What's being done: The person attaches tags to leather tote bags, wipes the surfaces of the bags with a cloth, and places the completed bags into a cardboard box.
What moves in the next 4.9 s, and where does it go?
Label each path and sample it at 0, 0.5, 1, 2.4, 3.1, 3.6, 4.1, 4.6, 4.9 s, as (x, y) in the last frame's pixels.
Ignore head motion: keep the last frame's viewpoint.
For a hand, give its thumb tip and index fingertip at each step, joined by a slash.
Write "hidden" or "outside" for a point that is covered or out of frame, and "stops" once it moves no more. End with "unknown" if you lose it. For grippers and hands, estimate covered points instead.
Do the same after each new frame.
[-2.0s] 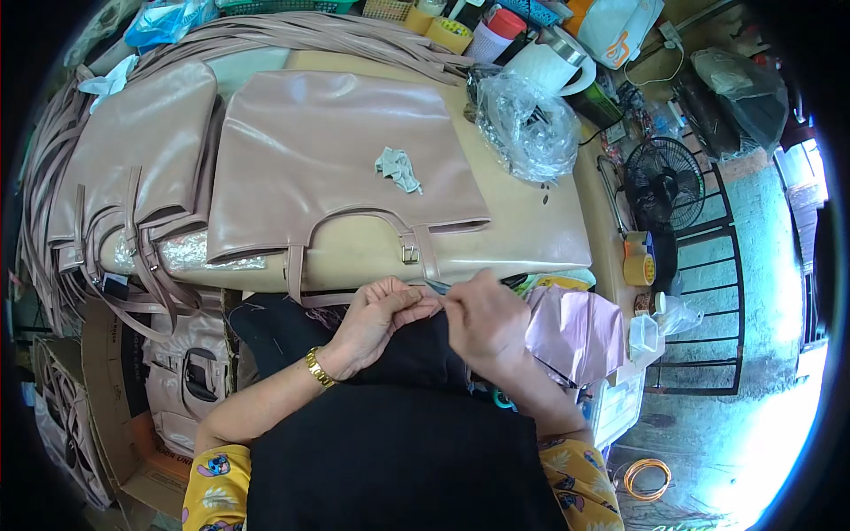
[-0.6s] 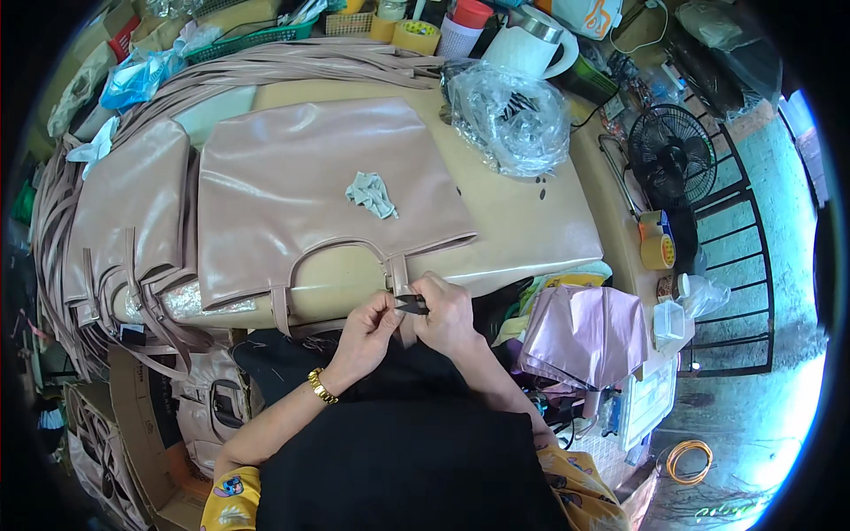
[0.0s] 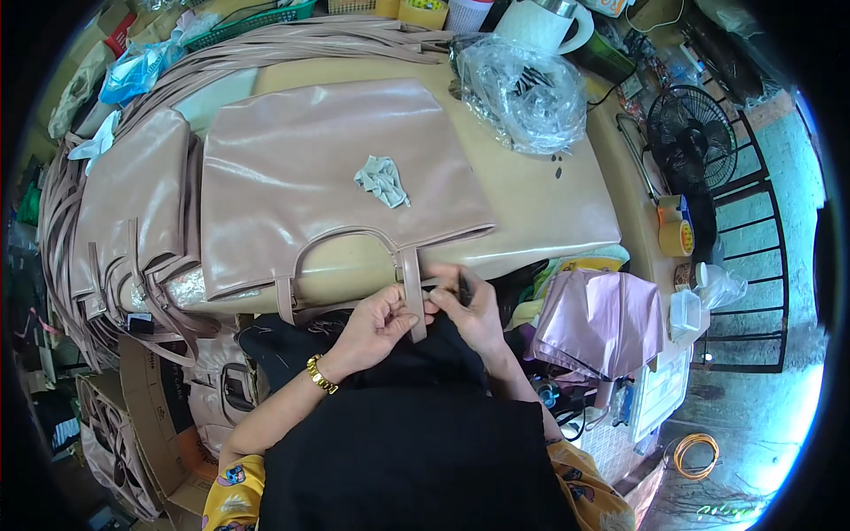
black thread snips: (464, 288) (498, 274) (493, 242) (486, 221) (480, 212) (464, 224) (492, 225) (495, 246) (490, 243)
left hand: (420, 315)/(426, 310) (422, 273)/(419, 256) (442, 237)/(454, 225) (448, 220)/(450, 224) (447, 221)/(449, 222) (446, 220)/(448, 223) (447, 219)/(453, 223) (447, 227)/(453, 220) (449, 235)/(453, 226)
right hand: (431, 287)/(432, 291) (471, 257)/(473, 256) (462, 236)/(464, 236) (485, 238)/(485, 215) (484, 223)/(478, 210) (461, 220)/(465, 215) (472, 226)/(485, 219) (469, 234)/(475, 231) (470, 235)/(477, 239)

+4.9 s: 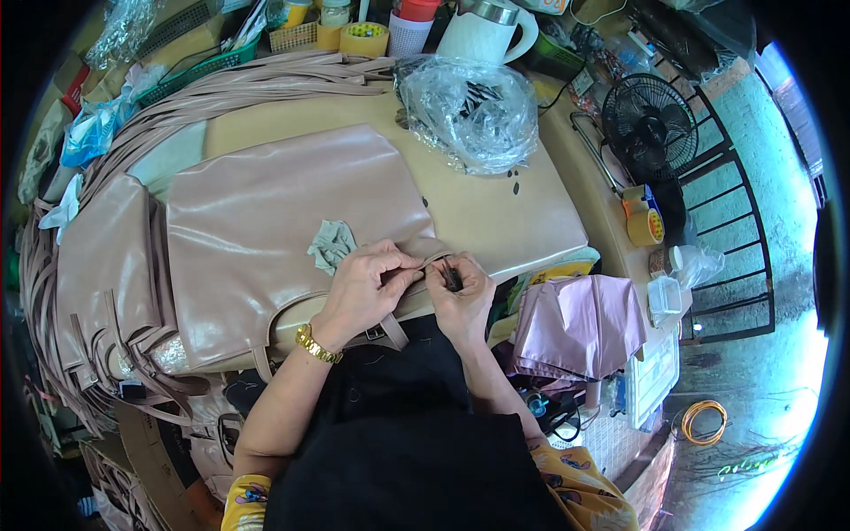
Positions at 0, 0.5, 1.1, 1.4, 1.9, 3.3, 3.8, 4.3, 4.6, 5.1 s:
black thread snips: (452, 277) (459, 265) (461, 258) (468, 273) (452, 262) (472, 239) (409, 152) stops
left hand: (411, 273)/(414, 263) (413, 248)/(416, 255) (406, 244)/(413, 241) (405, 245)/(416, 243) (418, 267)/(423, 254) (431, 309)/(423, 310) (326, 381)/(318, 377) (387, 280)/(388, 277) (383, 276)/(381, 277) (388, 315)/(388, 313)
right hand: (432, 269)/(440, 271) (454, 271)/(461, 253) (442, 267)/(450, 234) (442, 267)/(446, 254) (430, 278)/(427, 260) (465, 246)/(466, 227) (439, 247)/(441, 227) (434, 278)/(425, 269) (445, 276)/(440, 264) (460, 292)/(456, 285)

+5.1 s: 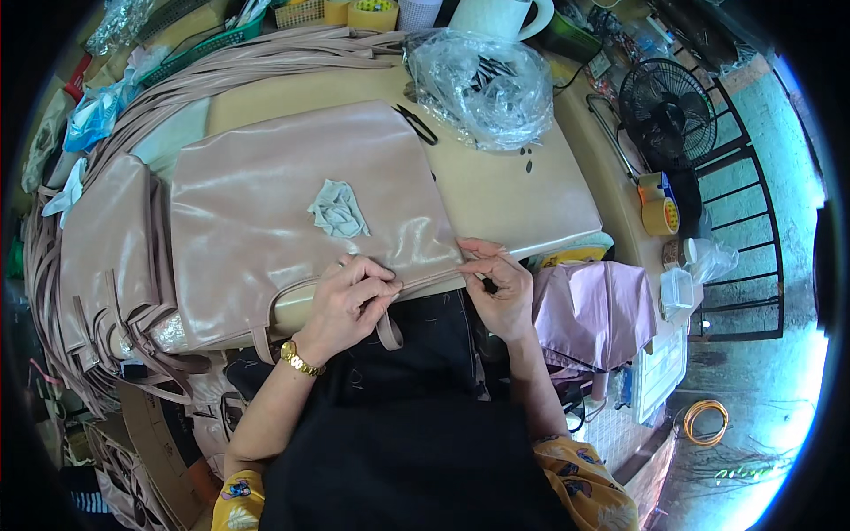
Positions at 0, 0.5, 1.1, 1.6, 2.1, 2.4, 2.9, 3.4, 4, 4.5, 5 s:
pink leather tote bag: (305, 202) (306, 206) (307, 204) (308, 208) (306, 209) (303, 205) (312, 185) (327, 186) (327, 186) (334, 194) (328, 220)
small grey-green wiping cloth: (337, 210) (337, 210) (337, 210) (337, 210) (337, 210) (337, 210) (333, 202) (267, 298) (402, 252) (435, 254) (397, 240)
left hand: (391, 295)/(391, 292) (385, 315)/(371, 306) (393, 305)/(382, 304) (414, 288)/(431, 287) (436, 351)/(451, 348) (234, 342)/(220, 288) (255, 303)/(244, 253) (294, 328)/(262, 258) (291, 328)/(256, 252) (267, 321)/(256, 265) (223, 265)/(228, 272)
right hand: (468, 272)/(463, 265) (448, 287)/(450, 271) (446, 281)/(448, 267) (447, 285)/(451, 274) (449, 309)/(453, 302) (460, 272)/(460, 251) (361, 199)/(355, 196) (299, 296)/(295, 296) (429, 255)/(428, 254) (451, 259)/(452, 257) (441, 220)/(450, 226)

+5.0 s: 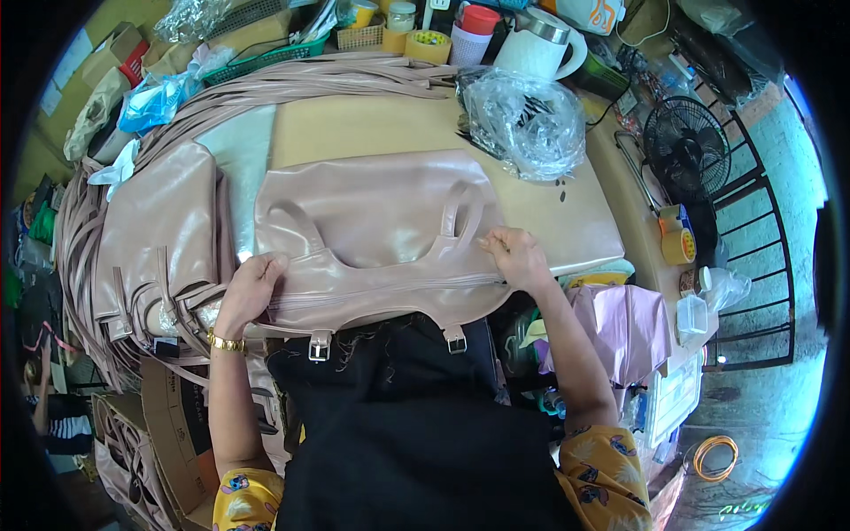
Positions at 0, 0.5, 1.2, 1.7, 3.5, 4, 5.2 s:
pink leather tote bag: (379, 232) (379, 240) (382, 238) (371, 287) hidden (385, 210) (370, 221)
small grey-green wiping cloth: (461, 247) (432, 227) (478, 209) (505, 199) hidden hidden hidden
left hand: (285, 258)/(286, 266) (281, 271)/(294, 271) (325, 280)/(315, 271) (258, 284)/(259, 251) unknown
right hand: (485, 238)/(492, 244) (436, 247)/(434, 213) (485, 277)/(484, 265) (493, 211)/(500, 194) (412, 144)/(398, 131) (447, 129)/(430, 109) (476, 225)/(481, 225)

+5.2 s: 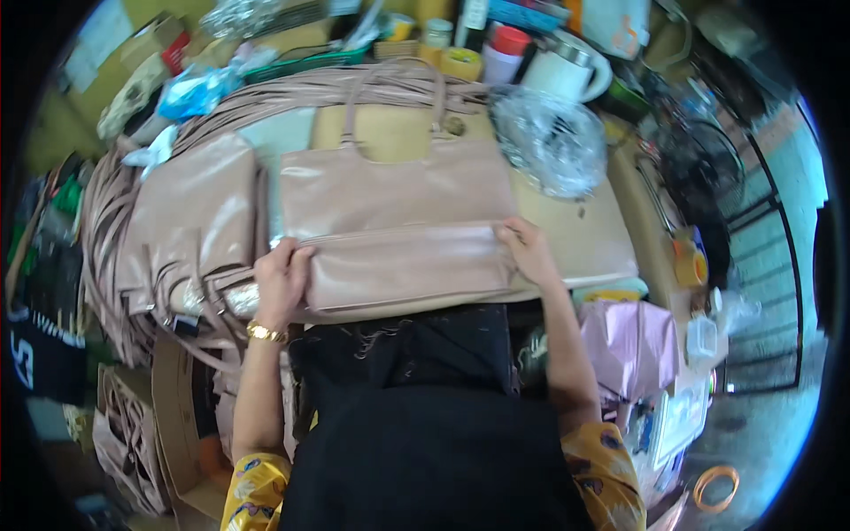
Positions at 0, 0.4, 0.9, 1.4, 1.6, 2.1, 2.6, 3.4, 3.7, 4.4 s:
pink leather tote bag: (398, 223) (393, 222) (395, 219) (395, 219) (396, 218) (389, 286) stops
small grey-green wiping cloth: hidden hidden hidden hidden (445, 234) (419, 240) (348, 224) (396, 229) (427, 196) (424, 200)
left hand: (309, 245)/(300, 256) (265, 247)/(277, 243) (306, 272)/(306, 264) (329, 295)/(342, 260) (380, 295)/(400, 264) (377, 276)/(347, 234) (384, 277)/(353, 244) (377, 279)/(347, 240) (458, 272)/(444, 229) (461, 278)/(445, 236)
right hand: (498, 234)/(503, 235) (504, 235)/(509, 240) (519, 251)/(517, 242) (532, 257)/(518, 250) (470, 244)/(445, 217) (427, 258)/(421, 249) (347, 222)/(339, 220) (402, 231)/(403, 229) (436, 196)/(434, 195) (429, 203)/(429, 199)

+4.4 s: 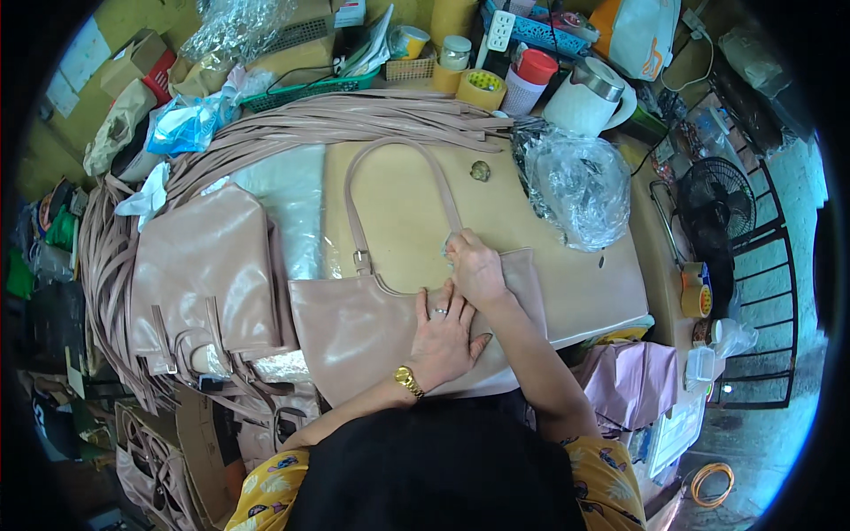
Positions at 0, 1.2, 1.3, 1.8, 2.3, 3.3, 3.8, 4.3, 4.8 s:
pink leather tote bag: (414, 335) (423, 289) (414, 266) (414, 278) (412, 296) (410, 310) stops
small grey-green wiping cloth: (446, 248) (481, 147) stops
black hang tag: hidden hidden hidden hidden hidden hidden (587, 164) (632, 134) (546, 187)
left hand: (487, 336)/(472, 294) (407, 221)/(381, 208) (388, 227)/(367, 198) (308, 347)/(323, 333) (310, 378)/(330, 366) (408, 399)/(416, 348) (364, 471)/(368, 451) (359, 431)/(357, 425) (352, 395)/(369, 386)
right hand: (453, 255)/(454, 253) (515, 336)/(531, 284) (521, 336)/(531, 284) (541, 297)/(534, 287) (509, 354)/(497, 315) (566, 175)/(568, 170) (588, 161)/(586, 167) (638, 130)/(631, 132) (551, 189)/(545, 186)

